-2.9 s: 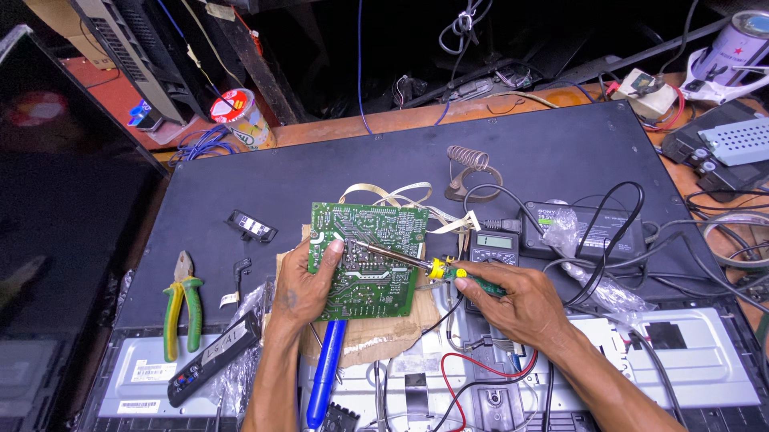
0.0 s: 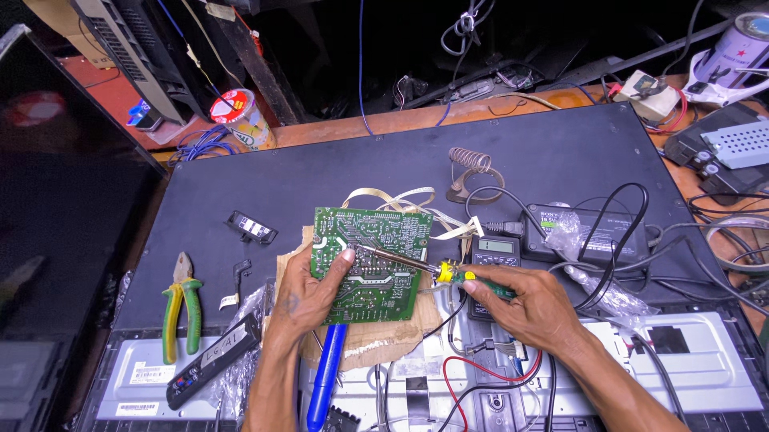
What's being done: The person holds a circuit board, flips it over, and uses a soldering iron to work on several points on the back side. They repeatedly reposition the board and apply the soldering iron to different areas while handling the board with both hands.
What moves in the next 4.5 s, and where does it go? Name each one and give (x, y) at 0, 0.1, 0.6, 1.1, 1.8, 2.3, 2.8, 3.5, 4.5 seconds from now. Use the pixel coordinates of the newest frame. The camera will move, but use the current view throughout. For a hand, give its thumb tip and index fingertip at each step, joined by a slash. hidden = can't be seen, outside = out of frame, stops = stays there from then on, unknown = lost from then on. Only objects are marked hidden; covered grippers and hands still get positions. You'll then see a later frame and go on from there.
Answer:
left hand: (350, 252)/(347, 271) (349, 254)/(347, 273) (347, 259)/(345, 278) (346, 262)/(343, 274) (345, 265)/(342, 280) (329, 246)/(342, 255) (326, 242)/(346, 235) (326, 245)/(314, 229) (333, 248)/(350, 236)

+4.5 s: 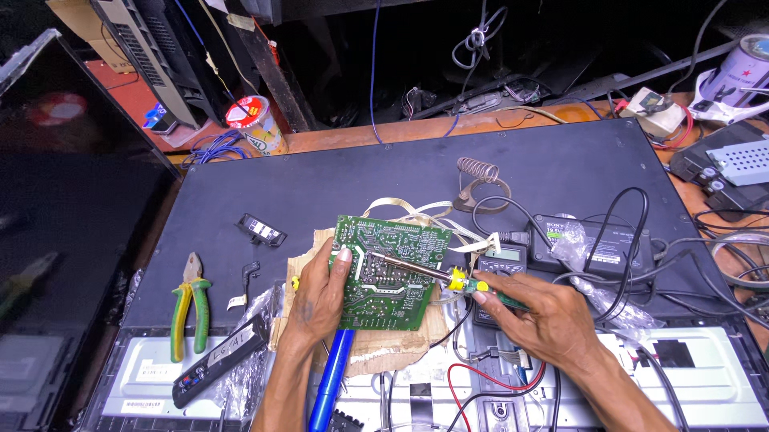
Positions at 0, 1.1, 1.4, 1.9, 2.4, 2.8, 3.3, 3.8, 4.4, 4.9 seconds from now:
green circuit board with ribbon cables: (386, 274) (401, 278) (402, 279) (401, 279) (402, 278) (401, 279) (398, 279) (398, 279) (378, 273) (381, 274)
soldering iron with green and yellow handle: (458, 280) (477, 276) (477, 275) (477, 279) (478, 277) (478, 278) (475, 278) (474, 278) (467, 278) (461, 279)
left hand: (344, 251)/(359, 241) (366, 249)/(377, 246) (370, 250)/(377, 256) (369, 254)/(371, 264) (366, 255)/(372, 263) (367, 253)/(377, 261) (364, 253)/(375, 258) (363, 254)/(375, 259) (339, 247)/(330, 276) (344, 250)/(338, 278)
right hand: (481, 299)/(477, 275) (502, 289)/(494, 270) (502, 285)/(496, 268) (502, 287)/(494, 270) (504, 288)/(495, 271) (504, 287)/(496, 269) (501, 289)/(493, 270) (501, 295)/(491, 268) (489, 291)/(486, 273) (484, 294)/(480, 270)

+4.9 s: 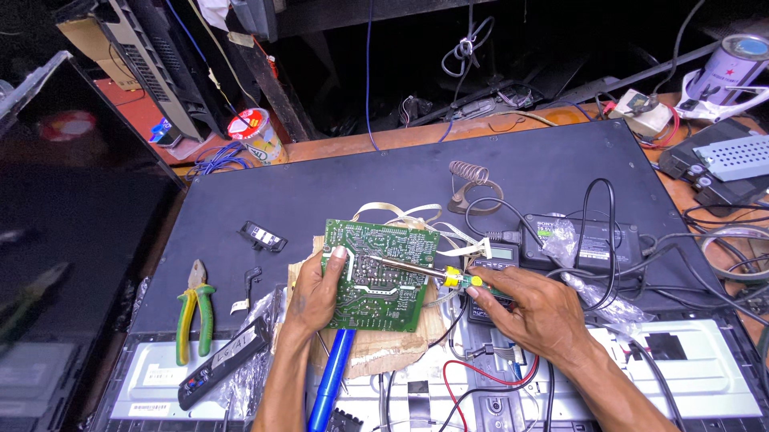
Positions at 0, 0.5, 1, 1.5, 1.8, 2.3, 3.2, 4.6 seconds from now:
left hand: (340, 252)/(336, 280) (344, 254)/(348, 278) (348, 260)/(326, 280) (360, 268)/(343, 272) (361, 267)/(356, 265) (358, 267)/(345, 266) (361, 273)/(354, 281) (366, 270)/(358, 270)

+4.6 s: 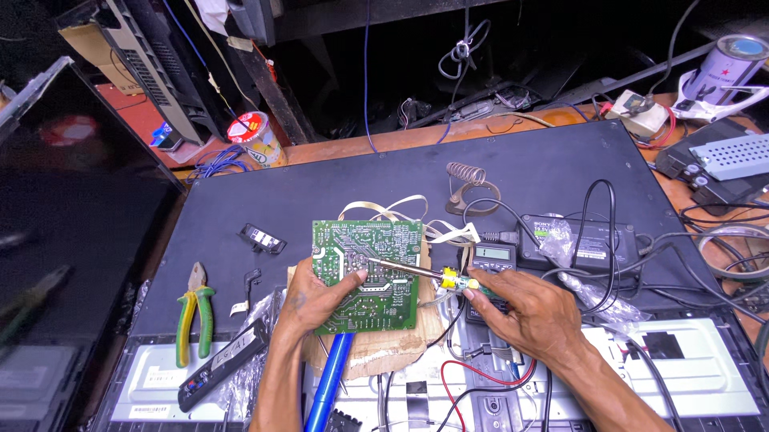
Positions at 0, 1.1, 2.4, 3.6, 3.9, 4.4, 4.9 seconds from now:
left hand: (364, 272)/(356, 272) (367, 272)/(359, 257) (373, 275)/(359, 270) (374, 275)/(370, 261) (376, 276)/(371, 269) (371, 278)/(354, 277) (366, 275)/(360, 263)
right hand: (472, 293)/(470, 271) (474, 292)/(471, 270) (478, 301)/(481, 272) (479, 322)/(485, 287) (484, 317)/(487, 285) (485, 314)/(487, 284) (483, 301)/(482, 275)

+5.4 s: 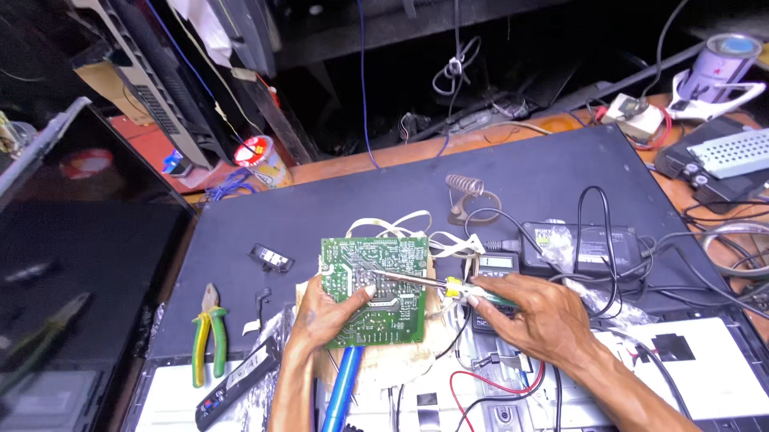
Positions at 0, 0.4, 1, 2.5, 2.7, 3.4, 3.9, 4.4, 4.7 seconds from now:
green circuit board with ribbon cables: (374, 292) (372, 293) (384, 299) (398, 331) (400, 334) (369, 300) (368, 293) stops
soldering iron with green and yellow handle: (454, 288) (459, 291) (492, 286) (513, 285) (509, 280) (475, 284) (455, 299) (451, 303) (448, 302)
left hand: (372, 291)/(352, 286) (371, 290)/(364, 281) (377, 302)/(358, 282) (389, 361)/(400, 347) (382, 343)/(394, 340) (357, 315)/(352, 314) (366, 290)/(329, 276) (366, 289)/(342, 275) (367, 288)/(342, 284)
right hand: (479, 306)/(476, 284) (482, 307)/(481, 287) (507, 302)/(497, 283) (465, 355)/(494, 317) (464, 350)/(490, 311) (487, 310)/(494, 300) (475, 320)/(485, 303) (473, 322)/(481, 305) (470, 323)/(477, 306)

